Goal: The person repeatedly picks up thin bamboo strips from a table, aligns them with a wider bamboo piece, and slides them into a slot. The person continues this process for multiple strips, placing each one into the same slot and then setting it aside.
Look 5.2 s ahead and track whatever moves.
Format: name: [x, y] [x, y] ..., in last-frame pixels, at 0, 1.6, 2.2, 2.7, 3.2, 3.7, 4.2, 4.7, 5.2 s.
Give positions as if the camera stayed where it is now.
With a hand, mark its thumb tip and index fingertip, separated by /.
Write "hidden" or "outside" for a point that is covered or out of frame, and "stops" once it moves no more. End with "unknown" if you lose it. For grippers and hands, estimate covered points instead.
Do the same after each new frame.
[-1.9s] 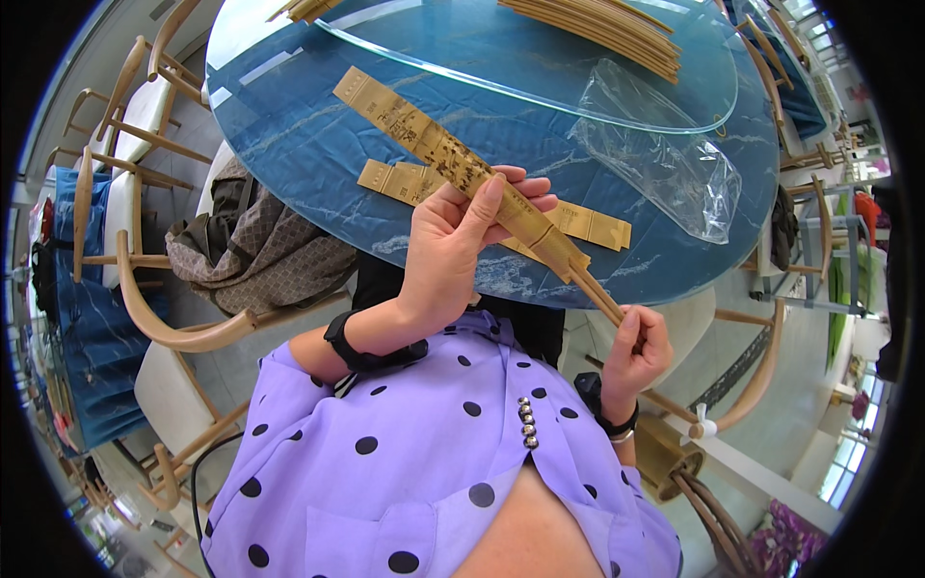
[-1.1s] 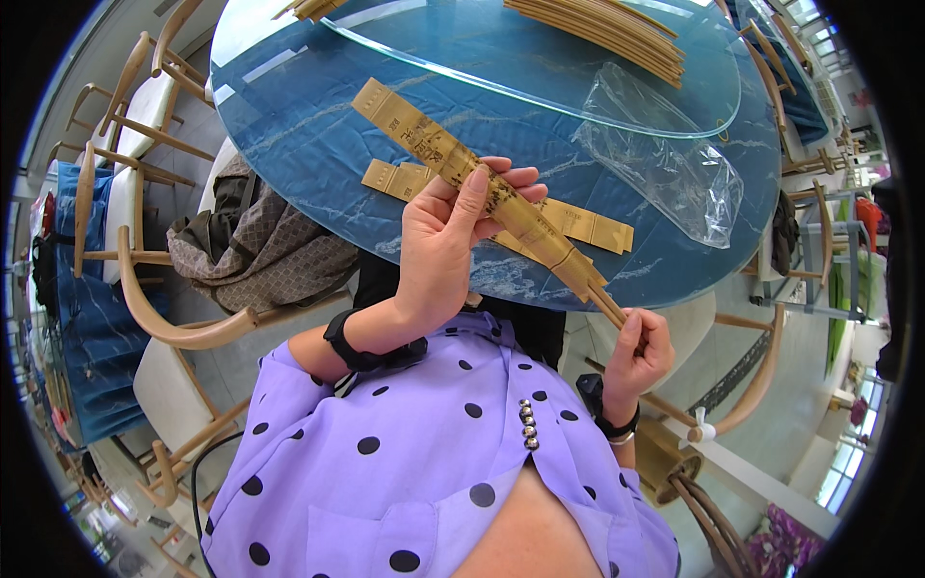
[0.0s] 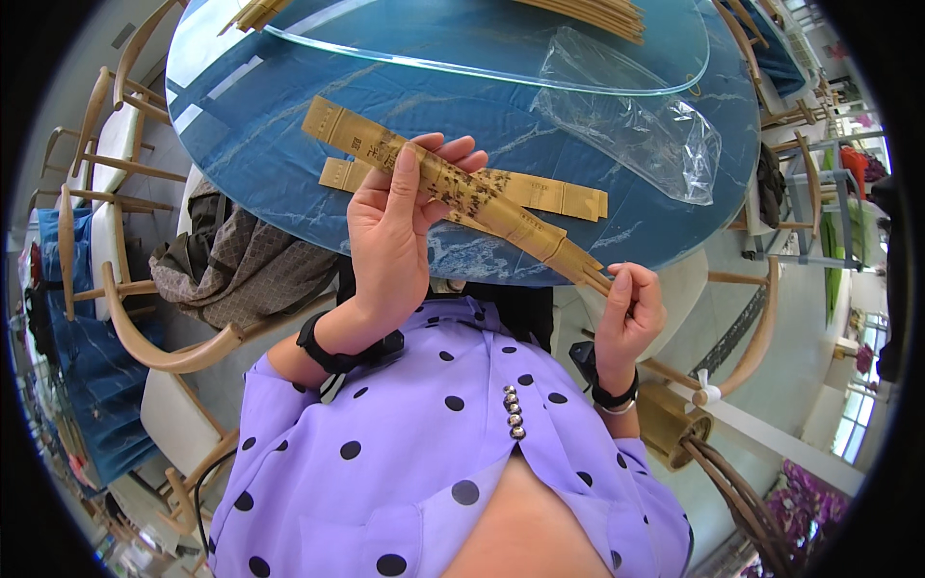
gold printed paper sleeve: [457, 188] [439, 179] [460, 177] [442, 165] [417, 165] [423, 166] [425, 176] [435, 171] [435, 165]
pair of bamboo chopsticks: [598, 283] [579, 272] [594, 279] [550, 285] [492, 292] hidden hidden hidden hidden
left hand: [406, 152]/[443, 140] [365, 132]/[401, 119] [365, 131]/[412, 118] [405, 139]/[449, 128] [391, 114]/[428, 108] [402, 118]/[436, 116] [408, 135]/[441, 130] [428, 136]/[454, 129] [434, 143]/[460, 137]
right hand: [619, 269]/[615, 270] [592, 268]/[583, 289] [601, 271]/[588, 296] [545, 280]/[536, 300] [494, 304]/[515, 276] [489, 305]/[499, 286] [469, 305]/[477, 290] stops

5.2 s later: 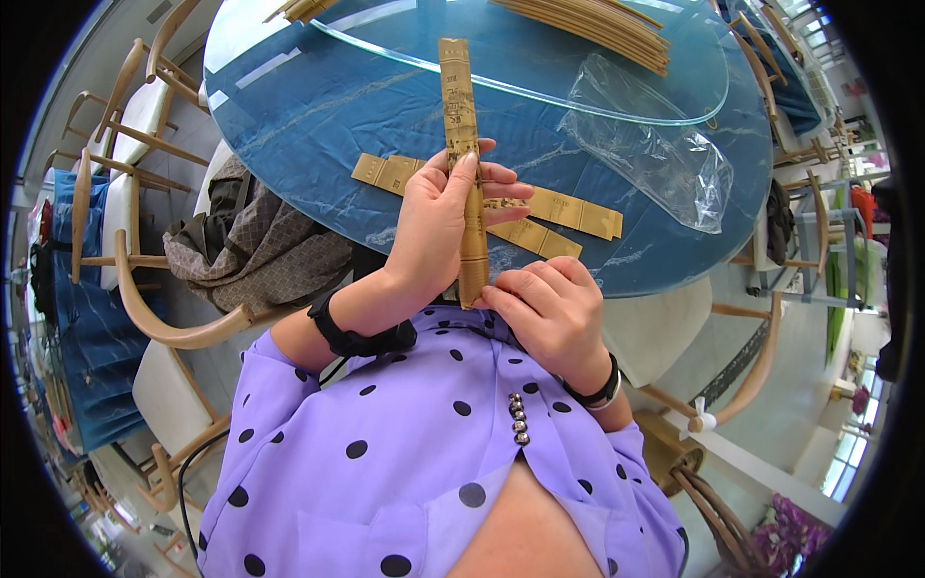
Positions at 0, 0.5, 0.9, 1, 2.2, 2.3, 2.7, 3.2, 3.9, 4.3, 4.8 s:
gold printed paper sleeve: [465, 173] [470, 166] [438, 108] [411, 24] outside outside outside outside hidden hidden hidden
gold printed paper sleeve: [503, 227] [503, 227] [503, 227] [503, 227] [503, 227] [503, 227] [503, 227] [503, 227] [503, 227] [503, 227] [453, 212]
pair of bamboo chopsticks: hidden hidden hidden hidden hidden hidden hidden [571, 40] [533, 251] [577, 259] [592, 260]
left hand: [469, 152]/[493, 150] [472, 138]/[495, 133] [442, 92]/[463, 76] [419, 39]/[436, 21] outside/[257, 14] outside/[266, 7] outside [294, 119]/[279, 69] [361, 192]/[465, 113] [451, 202]/[505, 144] [527, 257]/[541, 228]
right hand: [490, 306]/[496, 296] [486, 293]/[500, 277] [484, 276]/[496, 252] [492, 269]/[510, 244] [603, 48]/[610, 32] [603, 47]/[608, 31] [603, 56]/[608, 43] [608, 52]/[618, 42] [559, 280]/[564, 245] [569, 266]/[581, 247] [579, 270]/[590, 254]

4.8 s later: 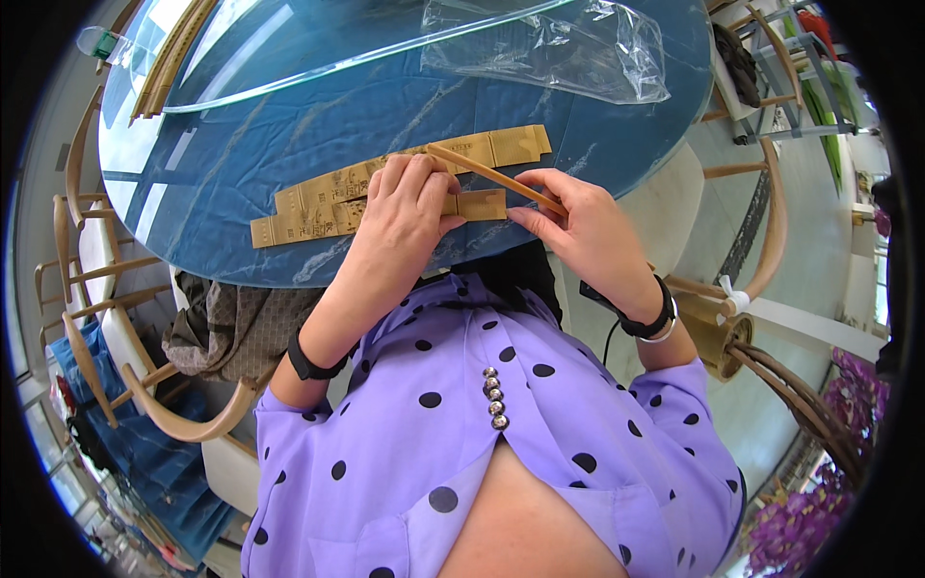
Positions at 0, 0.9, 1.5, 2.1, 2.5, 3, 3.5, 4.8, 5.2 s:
gold printed paper sleeve: [354, 215] [364, 226] [371, 217] [351, 202] [329, 201] [329, 200] [317, 180] [333, 151] [304, 162]
pair of bamboo chopsticks: [528, 191] [506, 179] [505, 189] [520, 170] [587, 198] [575, 198] [543, 194] [484, 207] [464, 206]
left hand: [456, 219]/[453, 184] [488, 273]/[478, 209] [485, 262]/[480, 217] [462, 231]/[465, 192] [447, 219]/[438, 172] [447, 220]/[437, 173] [371, 225]/[374, 207] [402, 179]/[433, 176] [345, 168]/[394, 162]
right hand: [515, 210]/[525, 184] [494, 244]/[487, 238] [490, 240]/[492, 236] [502, 226]/[514, 198] [567, 212]/[605, 176] [547, 217]/[582, 180] [519, 207]/[546, 179] [484, 219]/[493, 190] [472, 230]/[479, 193]

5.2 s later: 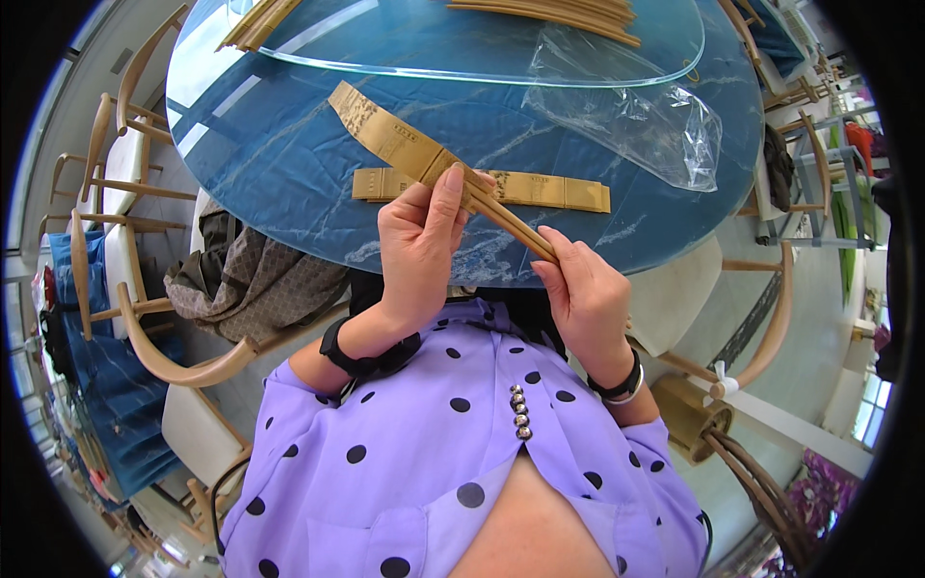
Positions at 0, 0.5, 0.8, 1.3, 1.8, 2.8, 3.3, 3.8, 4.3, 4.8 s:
gold printed paper sleeve: [409, 150] [379, 151] [387, 150] [383, 148] [397, 146] [411, 164] [422, 176] [437, 179] [456, 182] [464, 191]
pair of bamboo chopsticks: [529, 237] [539, 244] [539, 241] [550, 249] [557, 257] [571, 269] [585, 279] [588, 281] [599, 283] [604, 287]
left hand: [449, 170]/[488, 180] [425, 170]/[469, 175] [422, 169]/[466, 173] [422, 169]/[468, 173] [427, 162]/[463, 166] [417, 163]/[450, 166] [427, 171]/[455, 174] [408, 160]/[438, 156] stops
right hand: [530, 260]/[545, 230] [612, 293]/[610, 282] [613, 286]/[611, 284] [614, 286]/[610, 285] [603, 287]/[602, 284] [606, 281]/[602, 285] [618, 280]/[604, 280] [615, 276]/[603, 269] [624, 273]/[612, 265] [624, 275]/[612, 265]

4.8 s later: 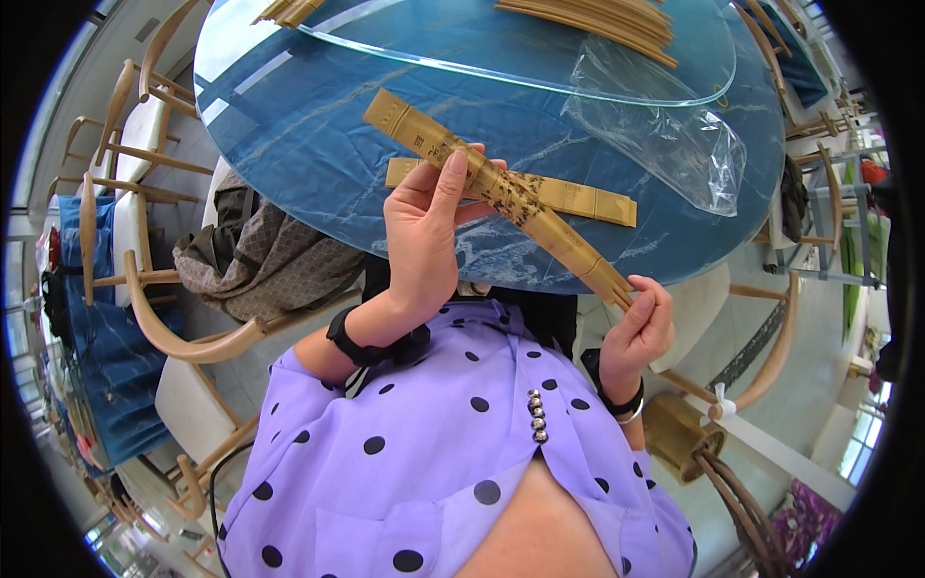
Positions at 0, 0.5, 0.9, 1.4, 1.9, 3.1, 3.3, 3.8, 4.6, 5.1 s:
gold printed paper sleeve: [503, 191] [500, 197] [512, 198] [506, 197] [495, 193] [496, 202] [476, 191] [474, 182] [487, 182] [478, 164]
pair of bamboo chopsticks: [624, 299] [625, 302] [627, 303] [608, 299] [621, 303] [582, 302] hidden hidden hidden hidden
left hand: [459, 157]/[486, 154] [441, 150]/[476, 146] [453, 152]/[487, 153] [413, 141]/[448, 136] [418, 141]/[465, 139] [399, 131]/[428, 128] [433, 148]/[472, 138] [469, 130]/[494, 119] [494, 152]/[519, 148] [486, 155]/[511, 145]
right hand: [645, 289]/[634, 278] [643, 289]/[637, 273] [642, 286]/[634, 271] [622, 291]/[612, 312] [633, 295]/[616, 311] [556, 312]/[581, 315] [529, 311]/[557, 312] [499, 307]/[523, 285] [507, 303]/[516, 286] [509, 303]/[502, 289]

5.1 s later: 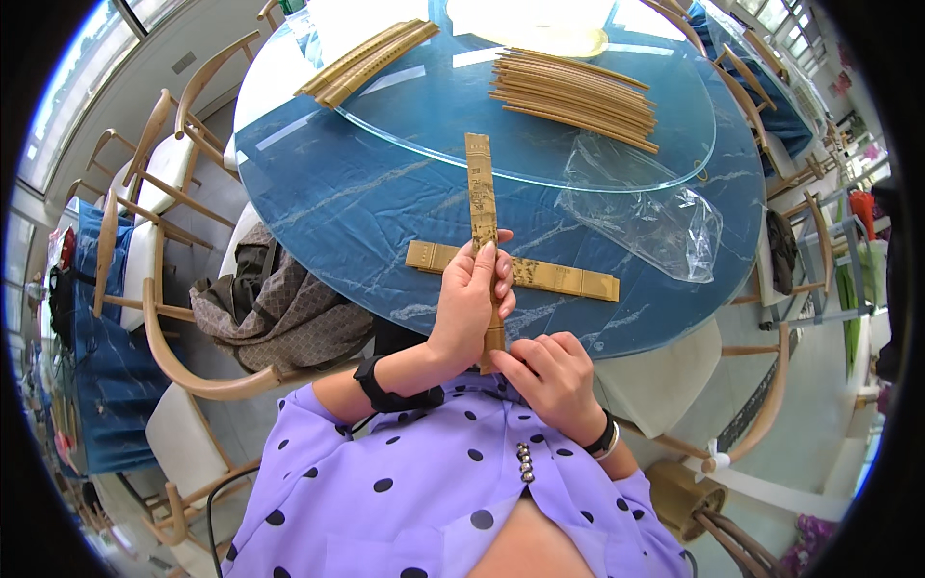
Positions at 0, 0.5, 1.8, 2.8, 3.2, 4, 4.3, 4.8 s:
gold printed paper sleeve: [486, 253] [373, 45] [371, 57] hidden hidden hidden hidden hidden
gold printed paper sleeve: [520, 272] [520, 272] [520, 272] [520, 272] [538, 273] [528, 279] [500, 282] [496, 288]
pair of bamboo chopsticks: hidden hidden [564, 123] [564, 341] [615, 326] [612, 280] [593, 289] [596, 293]
left hand: [491, 243]/[512, 234] [374, 68]/[373, 47] [420, 266]/[423, 233] [498, 272]/[518, 289] [525, 283]/[525, 251] [507, 295]/[521, 252] [563, 335]/[580, 284] [556, 346]/[578, 302]
right hand: [507, 367]/[501, 354] [523, 351]/[538, 330] [585, 133]/[591, 125] [545, 354]/[565, 328] [594, 334]/[626, 341] [603, 298]/[604, 304] [587, 309]/[585, 314] [575, 334]/[570, 325]

